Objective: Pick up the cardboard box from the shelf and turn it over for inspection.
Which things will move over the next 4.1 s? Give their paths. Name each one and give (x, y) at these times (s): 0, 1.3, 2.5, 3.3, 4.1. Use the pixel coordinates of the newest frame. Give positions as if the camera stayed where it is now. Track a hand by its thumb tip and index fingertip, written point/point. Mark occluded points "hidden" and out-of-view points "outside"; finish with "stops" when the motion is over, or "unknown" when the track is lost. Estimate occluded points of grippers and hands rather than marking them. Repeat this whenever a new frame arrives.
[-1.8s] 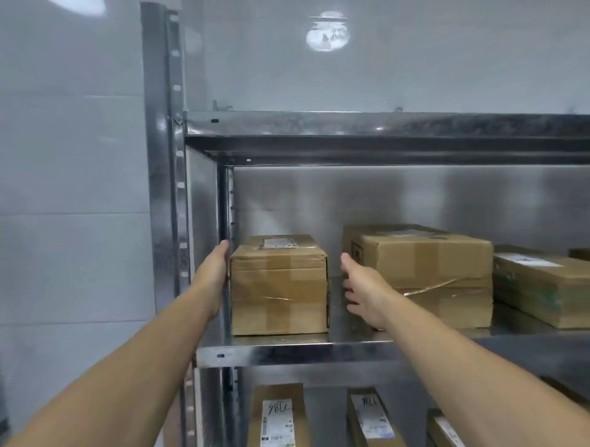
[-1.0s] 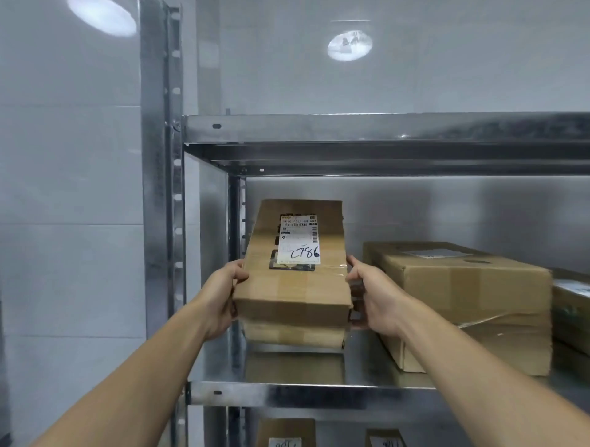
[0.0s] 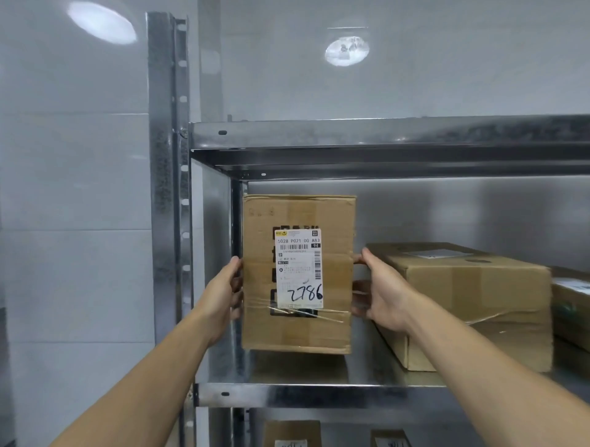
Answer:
small cardboard box with fragile markings: (298, 273) (293, 282) (297, 291) (304, 268) (296, 283)
left hand: (238, 258)/(259, 265) (232, 267)/(256, 279) (243, 259)/(238, 271) (244, 254)/(258, 241) (241, 233)/(261, 241)
right hand: (358, 251)/(343, 267) (347, 266)/(336, 254) (346, 257)/(333, 266) (357, 266)/(340, 253) (337, 268)/(327, 275)

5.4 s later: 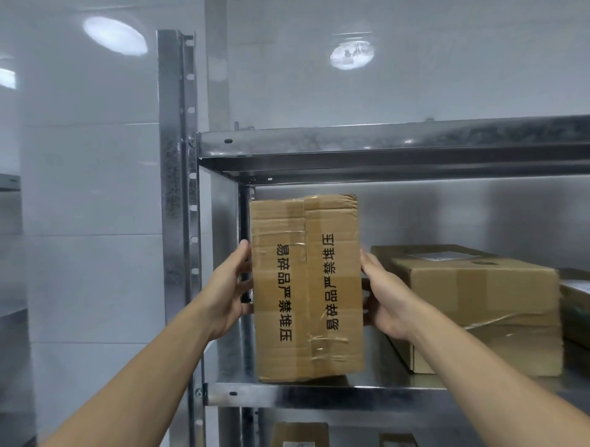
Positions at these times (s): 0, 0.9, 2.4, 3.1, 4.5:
small cardboard box with fragile markings: (306, 288) (309, 264) (306, 291) (300, 327) (299, 277)
left hand: (249, 241)/(276, 252) (252, 252)/(271, 255) (248, 274)/(264, 282) (260, 280)/(259, 290) (265, 241)/(272, 255)
right hand: (359, 248)/(342, 252) (368, 232)/(346, 249) (364, 275)/(350, 282) (355, 305)/(350, 314) (336, 251)/(334, 265)

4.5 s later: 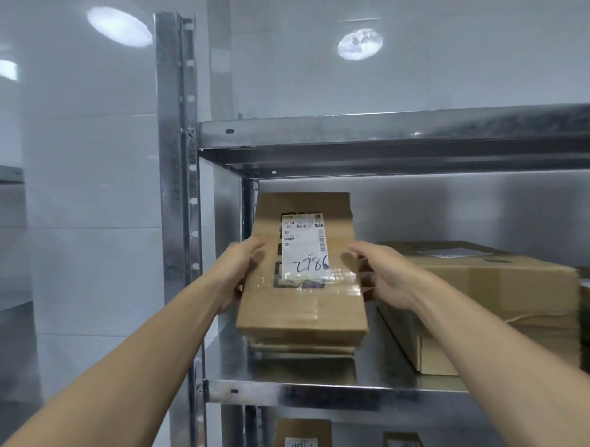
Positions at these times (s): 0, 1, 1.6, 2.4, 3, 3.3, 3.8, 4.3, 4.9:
small cardboard box with fragile markings: (302, 274) (305, 298) (307, 299) (304, 317) (306, 326) (306, 326) (305, 312) (297, 314) (303, 328)
left hand: (267, 236)/(275, 251) (268, 213)/(256, 232) (269, 229)/(265, 233) (242, 246)/(264, 282) (266, 280)/(270, 290) (267, 283)/(270, 290) (243, 279)/(254, 306) (251, 270)/(260, 281) (280, 260)/(282, 280)
right hand: (342, 247)/(339, 262) (332, 206)/(342, 237) (333, 230)/(333, 239) (365, 242)/(354, 284) (329, 285)/(337, 296) (331, 286)/(337, 296) (358, 284)/(360, 268) (347, 289)/(344, 300) (336, 265)/(342, 277)

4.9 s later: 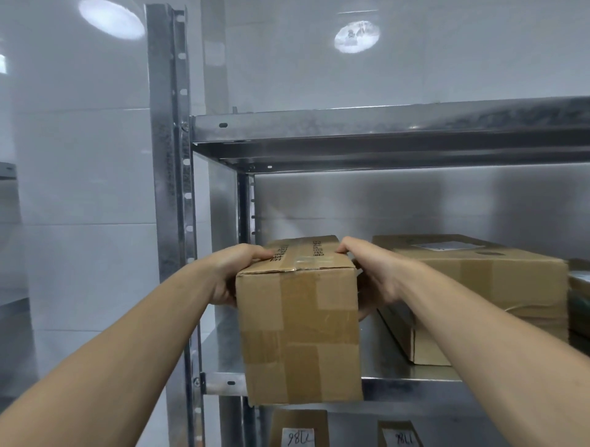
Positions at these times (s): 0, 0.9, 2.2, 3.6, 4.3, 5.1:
small cardboard box with fragile markings: (299, 321) (302, 271) (298, 301) (304, 311) (302, 316) (305, 297)
left hand: (275, 254)/(277, 273) (271, 235)/(269, 238) (271, 221)/(255, 227) (260, 226)/(267, 271) (275, 266)/(269, 279) (253, 276)/(256, 286)
right hand: (331, 259)/(337, 270) (325, 236)/(325, 254) (318, 232)/(326, 242) (331, 239)/(336, 270) (322, 271)/(331, 279) (365, 291)/(367, 267)

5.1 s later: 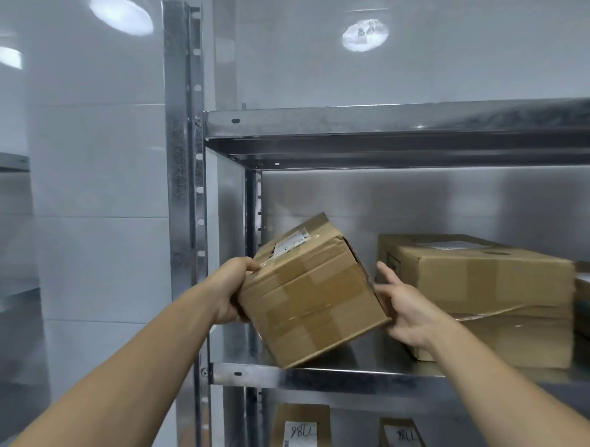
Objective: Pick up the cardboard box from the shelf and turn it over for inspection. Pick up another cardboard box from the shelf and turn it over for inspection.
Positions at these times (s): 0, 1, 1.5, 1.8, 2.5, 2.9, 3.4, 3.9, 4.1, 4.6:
small cardboard box with fragile markings: (312, 292) (303, 306) (299, 300) stops
left hand: (261, 271)/(264, 281) (259, 260)/(276, 273) (258, 258)/(273, 270) (256, 260)/(270, 271) (252, 237)/(246, 235) (300, 229)/(300, 240) (367, 228)/(370, 242) (422, 232)/(428, 244) (424, 235)/(425, 249) (403, 232)/(401, 242)
right hand: (371, 287)/(373, 265) (352, 257)/(338, 273) (337, 260)/(323, 276) (337, 261)/(324, 275) (349, 246)/(350, 252) (369, 245)/(367, 251) (432, 231)/(429, 241) (519, 224)/(518, 234) (532, 225)/(533, 235) (575, 235)/(558, 240)

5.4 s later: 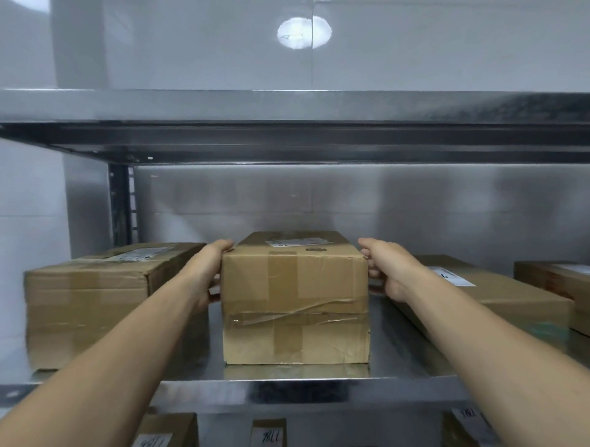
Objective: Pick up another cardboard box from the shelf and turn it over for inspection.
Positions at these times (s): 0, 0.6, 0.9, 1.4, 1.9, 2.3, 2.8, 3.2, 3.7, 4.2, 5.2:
larger cardboard box labeled 8825: (296, 299) (294, 270) (293, 276) (294, 246) (290, 261) (295, 265) (300, 245) (304, 266) (300, 290) (297, 293) (293, 283)
left hand: (234, 242)/(237, 258) (238, 239)/(241, 254) (235, 236)/(239, 252) (226, 232)/(243, 247) (217, 224)/(240, 248) (221, 218)/(246, 242) (222, 243)/(237, 248) (235, 242)/(253, 266) (225, 272)/(239, 281) (223, 263)/(235, 278) (214, 231)/(231, 246)
right hand: (357, 244)/(360, 255) (351, 240)/(360, 260) (351, 234)/(363, 259) (365, 230)/(357, 246) (362, 228)/(340, 245) (369, 236)/(348, 246) (363, 228)/(354, 246) (356, 232)/(351, 250) (364, 253)/(365, 268) (384, 232)/(362, 257) (366, 265)/(350, 281)

